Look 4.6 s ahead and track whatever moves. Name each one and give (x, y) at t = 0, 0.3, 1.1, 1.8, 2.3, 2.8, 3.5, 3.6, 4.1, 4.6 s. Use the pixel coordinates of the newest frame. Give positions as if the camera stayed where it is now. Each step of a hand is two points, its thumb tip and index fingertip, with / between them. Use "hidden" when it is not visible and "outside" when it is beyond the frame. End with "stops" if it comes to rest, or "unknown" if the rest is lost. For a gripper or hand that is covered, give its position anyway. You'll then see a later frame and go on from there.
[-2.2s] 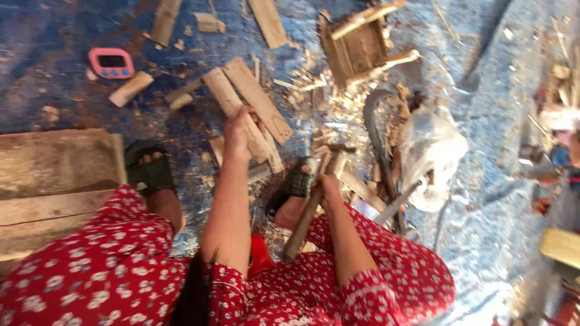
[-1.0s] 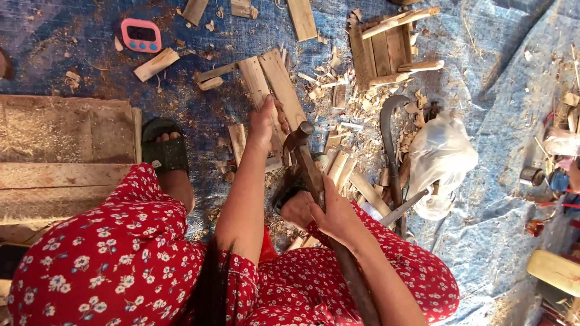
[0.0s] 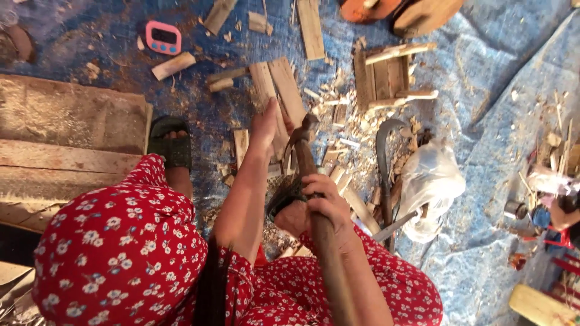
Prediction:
claw hammer with wooden handle: (320, 213) (324, 211) (380, 147) (369, 181) (371, 219) (375, 202) (368, 173) (368, 175) (363, 184) (375, 166)
small wooden stool with two-plank top: (279, 100) (265, 105) (267, 98) (270, 108) (271, 121) (270, 117) (282, 114) stops
left hand: (270, 101)/(284, 118) (266, 122)/(271, 121) (279, 124)/(275, 128) (276, 128)/(272, 132) (282, 133)/(271, 129) (281, 133)/(272, 123) (296, 132)/(292, 125) (294, 135)/(290, 127) (296, 147)/(297, 133) (297, 141)/(295, 129)
right hand: (298, 218)/(304, 207) (296, 199)/(304, 201) (326, 144)/(335, 142) (350, 170)/(360, 151) (363, 198)/(362, 184) (369, 199)/(374, 176) (345, 167)/(352, 140) (346, 170)/(352, 143) (341, 174)/(350, 149) (361, 154)/(367, 130)

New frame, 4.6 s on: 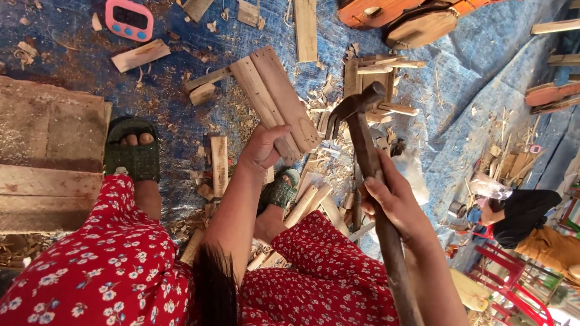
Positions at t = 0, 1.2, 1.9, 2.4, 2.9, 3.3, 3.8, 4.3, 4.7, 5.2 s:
claw hammer with wooden handle: (378, 190) (364, 197) (373, 218) (364, 198) (358, 201) (357, 192) (358, 205) (356, 198) (351, 201) (351, 198)
small wooden stool with two-plank top: (275, 103) (267, 107) (269, 100) (270, 104) (266, 106) (266, 104) (262, 103) (265, 101) stops
left hand: (283, 136)/(282, 121) (288, 136)/(282, 121) (291, 122)/(278, 110) (292, 130)/(283, 118) (287, 133)/(280, 121) (288, 134)/(280, 121) (286, 127)/(278, 115) (292, 126)/(283, 119) (291, 126)/(281, 120) (293, 121)/(282, 114)
right hand: (368, 177)/(372, 148) (335, 179)/(339, 150) (350, 206)/(357, 177) (345, 191)/(349, 159) (336, 188)/(341, 158) (337, 178)/(343, 148) (337, 195)/(343, 165) (340, 188)/(345, 159) (330, 187)/(338, 158) (334, 181)/(344, 156)

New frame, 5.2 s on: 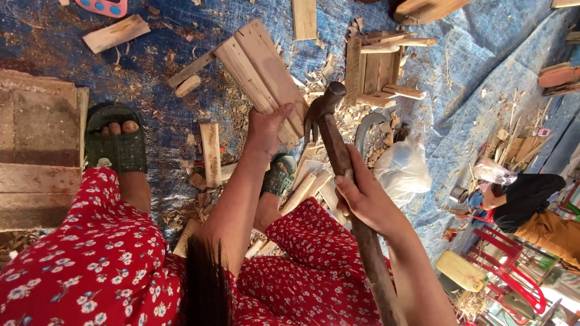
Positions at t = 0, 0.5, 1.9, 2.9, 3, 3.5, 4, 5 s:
claw hammer with wooden handle: (353, 195) (351, 194) hidden hidden hidden hidden hidden (307, 215)
small wooden stool with two-plank top: (262, 81) (262, 81) (287, 130) (290, 128) (290, 127) (290, 126) (295, 124) (304, 128)
left hand: (293, 107)/(282, 99) (294, 106)/(281, 97) (286, 153)/(277, 138) (290, 88)/(284, 84) (289, 86)/(283, 83) (293, 82)/(288, 82) (309, 79)/(298, 68) (280, 80)/(307, 65)
right hand: (336, 177)/(347, 148) (332, 173)/(342, 143) (300, 139)/(296, 118) (311, 121)/(312, 102) (314, 121)/(313, 103) (311, 119)/(312, 101) (312, 120)/(313, 102) (329, 126)/(324, 110)

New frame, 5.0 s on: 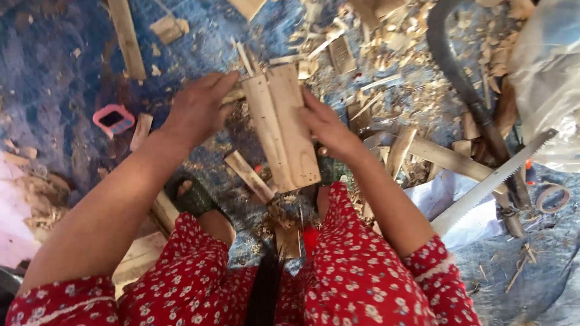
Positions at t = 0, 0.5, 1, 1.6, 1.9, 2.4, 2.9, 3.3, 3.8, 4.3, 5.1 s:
small wooden stool with two-plank top: (282, 127) (252, 94) (240, 88) (242, 88) (244, 90) (253, 95) (255, 99) stops
left hand: (230, 105)/(237, 69) (199, 94)/(190, 64) (198, 113)/(173, 90) (201, 115)/(176, 91) (202, 119)/(175, 96) (203, 140)/(179, 92) (301, 126)/(321, 74) (303, 122)/(312, 81) (301, 119)/(310, 81) (300, 119)/(311, 81) (297, 115)/(296, 88)
right hand: (296, 111)/(295, 87) (298, 162)/(295, 156) (312, 131)/(324, 87) (291, 132)/(301, 98) (303, 131)/(312, 88) (294, 127)/(293, 87) (301, 126)/(305, 86) (309, 133)/(314, 94) (307, 132)/(312, 94) (309, 130)/(315, 87) (338, 131)/(336, 104)

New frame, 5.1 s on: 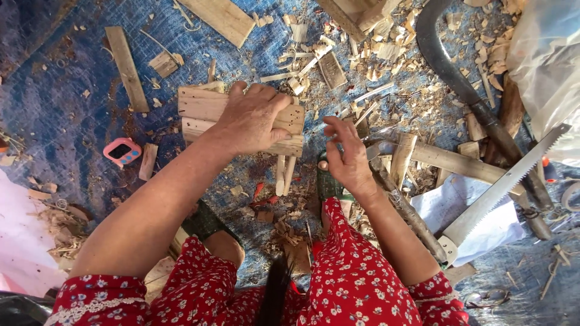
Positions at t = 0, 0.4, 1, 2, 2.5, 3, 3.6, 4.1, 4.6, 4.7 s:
left hand: (287, 132)/(283, 104) (293, 128)/(287, 104) (291, 128)/(297, 89) (260, 133)/(266, 137) (283, 104)/(277, 102) (284, 104)/(279, 100) (288, 100)/(280, 99) (286, 101)/(278, 98) (293, 107)/(289, 105) (294, 107)/(291, 105)
right hand: (330, 143)/(323, 117) (403, 194)/(404, 177) (359, 139)/(371, 128) (328, 128)/(321, 117) (310, 130)/(301, 124) (303, 145)/(305, 111) stops

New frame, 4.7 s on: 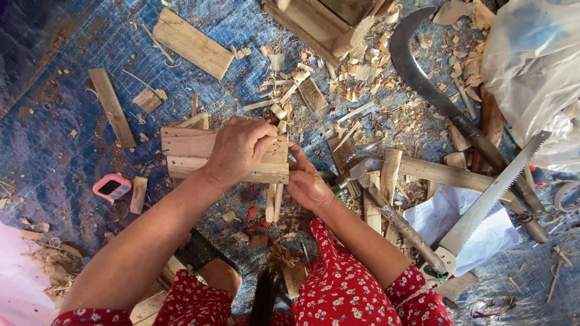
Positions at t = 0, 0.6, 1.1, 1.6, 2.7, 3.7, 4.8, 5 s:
claw hammer with wooden handle: (391, 214) (391, 214) (391, 214) (391, 214) (391, 214) (391, 214) (389, 232) (353, 228)
left hand: (276, 138)/(272, 136) (264, 144)/(273, 136) (267, 138)/(273, 132) (275, 136)/(271, 139) (280, 142)/(278, 142) (280, 139)/(282, 140) (285, 136)/(283, 141) (278, 136)/(280, 135)
right hand: (287, 177)/(286, 139) (287, 175)/(285, 138) (287, 176)/(284, 139) (286, 175)/(284, 137) (290, 177)/(287, 138) (289, 172)/(289, 136) (369, 213)/(382, 197) (346, 209)/(347, 205)

